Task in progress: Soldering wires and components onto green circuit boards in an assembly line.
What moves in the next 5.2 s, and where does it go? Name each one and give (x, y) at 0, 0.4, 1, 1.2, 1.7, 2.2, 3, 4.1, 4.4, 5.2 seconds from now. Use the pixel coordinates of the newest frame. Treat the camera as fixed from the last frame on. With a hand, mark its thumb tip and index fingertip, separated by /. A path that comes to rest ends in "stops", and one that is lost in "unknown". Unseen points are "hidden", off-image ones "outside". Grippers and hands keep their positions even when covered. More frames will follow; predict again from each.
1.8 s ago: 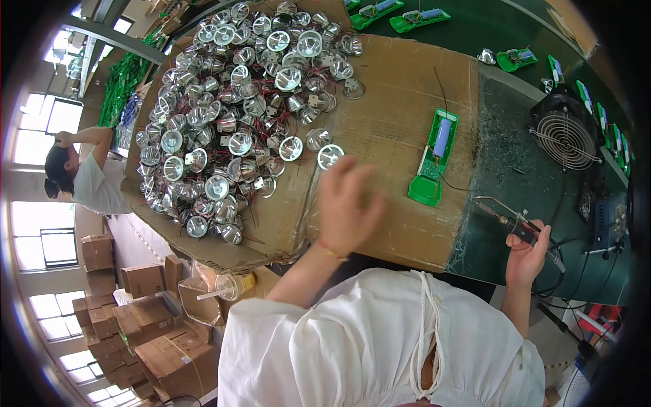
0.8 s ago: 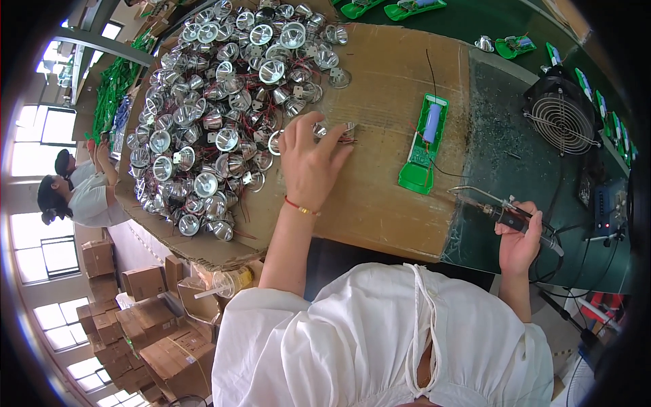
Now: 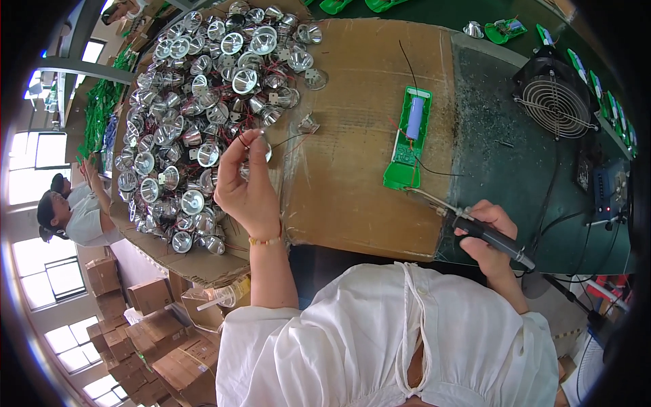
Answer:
soldering iron with solder feeder: (478, 230) (472, 215) (476, 207) (473, 208) (478, 206) (468, 196) (511, 192) (514, 182) (515, 180) (483, 234)
green housing with battery and board: hidden hidden hidden hidden hidden hidden hidden (418, 113) (414, 158) (414, 158)
silver reflector with wires: (247, 169) (362, 184) (371, 182) (374, 182) (375, 180) (384, 200) (379, 203) (457, 31) stops
silver reflector with wires: (308, 124) (308, 124) (308, 124) (308, 124) (308, 124) (308, 124) (308, 124) (308, 124) (308, 124) (346, 162)
left hand: (256, 141)/(247, 128) (380, 168)/(376, 170) (391, 172)/(386, 172) (393, 171)/(387, 172) (394, 169)/(387, 172) (393, 168)/(386, 171) (391, 166)/(383, 170) (421, 129)/(406, 95) (372, 167)/(350, 153) (388, 191)/(386, 192)
right hand: (462, 237)/(469, 217) (458, 214)/(469, 205) (464, 204)/(472, 201) (463, 202)/(469, 202) (467, 202)/(474, 198) (460, 192)/(465, 189) (500, 181)/(503, 177) (503, 176)/(508, 174) (508, 174)/(511, 170) (470, 230)/(478, 225)

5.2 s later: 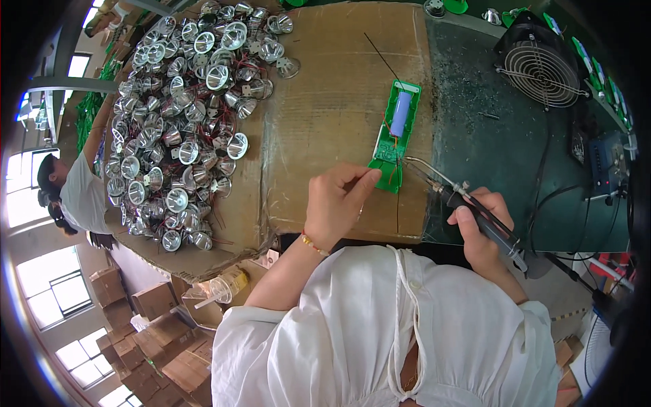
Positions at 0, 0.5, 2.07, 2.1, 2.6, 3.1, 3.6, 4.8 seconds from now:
soldering iron with solder feeder: (474, 213) (457, 197) (473, 211) (473, 210) (476, 212) (480, 204) (502, 189) (479, 211)
silver reflector with wires: (329, 147) (358, 172) (374, 209) (374, 209) (373, 209) (373, 209) (378, 207) (385, 212)
left hand: (371, 172)/(369, 174) (377, 158)/(370, 162) (393, 171)/(381, 174) (392, 171)/(380, 174) (393, 172)/(381, 175) (395, 173)/(380, 178) (387, 169)/(381, 162) (395, 173)/(387, 173)
right hand: (459, 208)/(468, 202) (445, 192)/(453, 188) (458, 203)/(464, 199) (458, 203)/(464, 200) (461, 204)/(470, 201) (469, 204)/(477, 198) (496, 182)/(500, 178) (458, 207)/(469, 199)

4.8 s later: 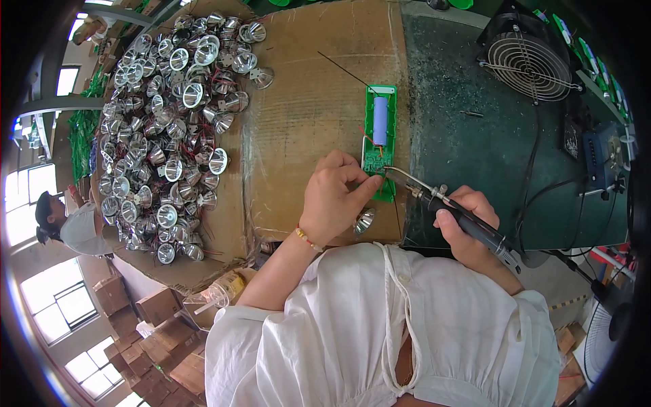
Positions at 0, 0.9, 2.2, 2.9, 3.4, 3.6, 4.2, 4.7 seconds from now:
soldering iron with solder feeder: (460, 217) (478, 209) (486, 203) (488, 185) (462, 204) (449, 206) (444, 198) (460, 204)
green housing with battery and board: hidden hidden outside (369, 137) stops
silver reflector with wires: (363, 220) (364, 220) (445, 2) stops
silver reflector with wires: hidden hidden hidden (236, 98) (329, 202) (326, 182) (341, 180) (342, 179)
left hand: (373, 180)/(365, 180) (375, 179)/(366, 185) outside (242, 89)/(232, 88) (323, 168)/(324, 163) (345, 167)/(343, 167) (355, 168)/(348, 174) (356, 166)/(350, 174)
right hand: (437, 213)/(449, 204) (460, 200)/(468, 195) (461, 191)/(472, 186) (478, 175)/(480, 174) (444, 200)/(453, 193) (427, 200)/(438, 192) (425, 193)/(437, 189) (447, 199)/(456, 195)

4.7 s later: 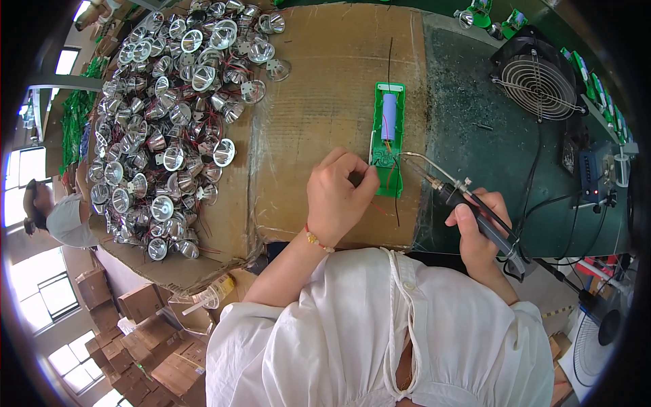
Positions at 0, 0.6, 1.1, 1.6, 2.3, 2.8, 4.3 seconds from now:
soldering iron with solder feeder: (471, 211) (473, 213) (463, 214) (464, 212) (470, 212) (477, 212) (408, 182)
silver reflector with wires: (355, 180) (356, 185) (356, 189) (357, 190) (357, 187) (357, 186) (360, 223)
left hand: (370, 168)/(364, 175) (367, 198)/(372, 187) (372, 179)/(365, 178) (372, 178)/(368, 179) (371, 174)/(366, 174) (365, 176)/(360, 167) (370, 187)/(370, 181)
right hand: (459, 205)/(468, 201) (463, 206)/(469, 203) (448, 209)/(455, 203) (449, 207)/(455, 202) (458, 207)/(465, 202) (463, 204)/(472, 199) (398, 187)/(401, 166)

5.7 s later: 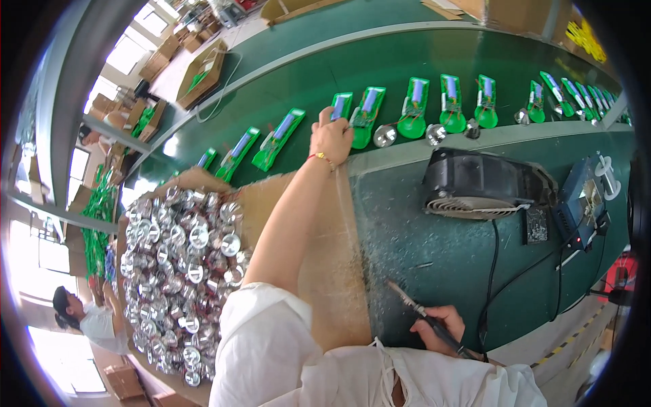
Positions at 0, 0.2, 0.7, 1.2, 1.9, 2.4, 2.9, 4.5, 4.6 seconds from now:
soldering iron with solder feeder: (435, 326) (446, 321) (452, 313) (465, 300) (428, 354) (411, 345) (429, 339) (410, 338) (411, 337)
green housing with battery and board: (366, 115) (341, 174) (348, 291) stops
green housing with battery and board: (339, 112) (305, 169) (298, 251) stops
silver reflector with wires: hidden hidden hidden hidden (326, 357) (323, 335) (324, 334) hidden hidden
silver reflector with wires: hidden hidden hidden (269, 305) (285, 322) stops
left hand: (349, 130)/(348, 128) (320, 191)/(318, 187) (272, 286)/(258, 280) (261, 308)/(257, 301) (335, 327)/(333, 324) (342, 318)/(337, 317) (342, 316)/(337, 316) stops
right hand: (414, 321)/(427, 309) (426, 316)/(434, 304) (437, 305)/(442, 293) (450, 293)/(453, 281) (410, 352)/(421, 343) (396, 341)/(404, 334) (411, 335)/(417, 325) (394, 332)/(401, 325) (395, 333)/(402, 326)

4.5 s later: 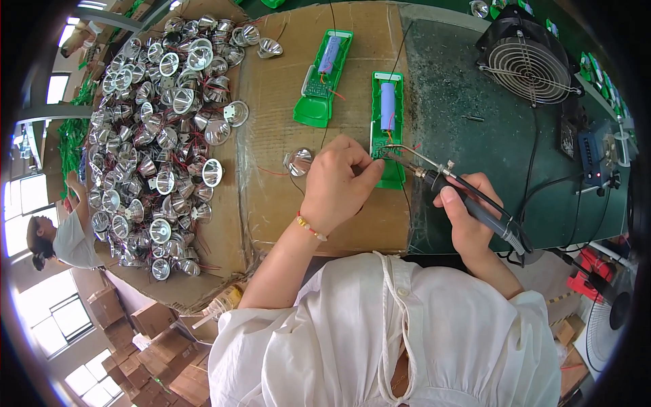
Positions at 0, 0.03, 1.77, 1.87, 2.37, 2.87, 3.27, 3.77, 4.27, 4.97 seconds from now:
soldering iron with solder feeder: (462, 199) (462, 199) (493, 196) (490, 197) (491, 196) (500, 192) (473, 197) (465, 231) (463, 242) (453, 216)
green housing with battery and board: (388, 129) (388, 129) (412, 77) (429, 21) outside stops
green housing with battery and board: (323, 78) (323, 78) (323, 78) (323, 78) (326, 82) (382, 158) stops
silver reflector with wires: hidden hidden (404, 150) (411, 77) (454, 10) stops
silver reflector with wires: (298, 162) (298, 162) (298, 162) (298, 162) (298, 162) (298, 162) (290, 174) (348, 216) (359, 217) (362, 214)
left hand: (377, 163)/(367, 171) (377, 163)/(367, 171) (386, 108)/(379, 116) (399, 37)/(392, 45) (349, 67)/(342, 30) (263, 120)/(249, 100) (281, 181)/(283, 178) (345, 177)/(343, 178) (358, 187)/(355, 189) (364, 176)/(359, 178)
right hand: (444, 189)/(450, 183) (445, 190)/(451, 184) (475, 178)/(482, 175) (468, 179)/(476, 175) (470, 175)/(475, 171) (484, 170)/(485, 163) (455, 177)/(460, 168) (445, 224)/(450, 216) (444, 238)/(453, 225) (437, 209)/(443, 202)

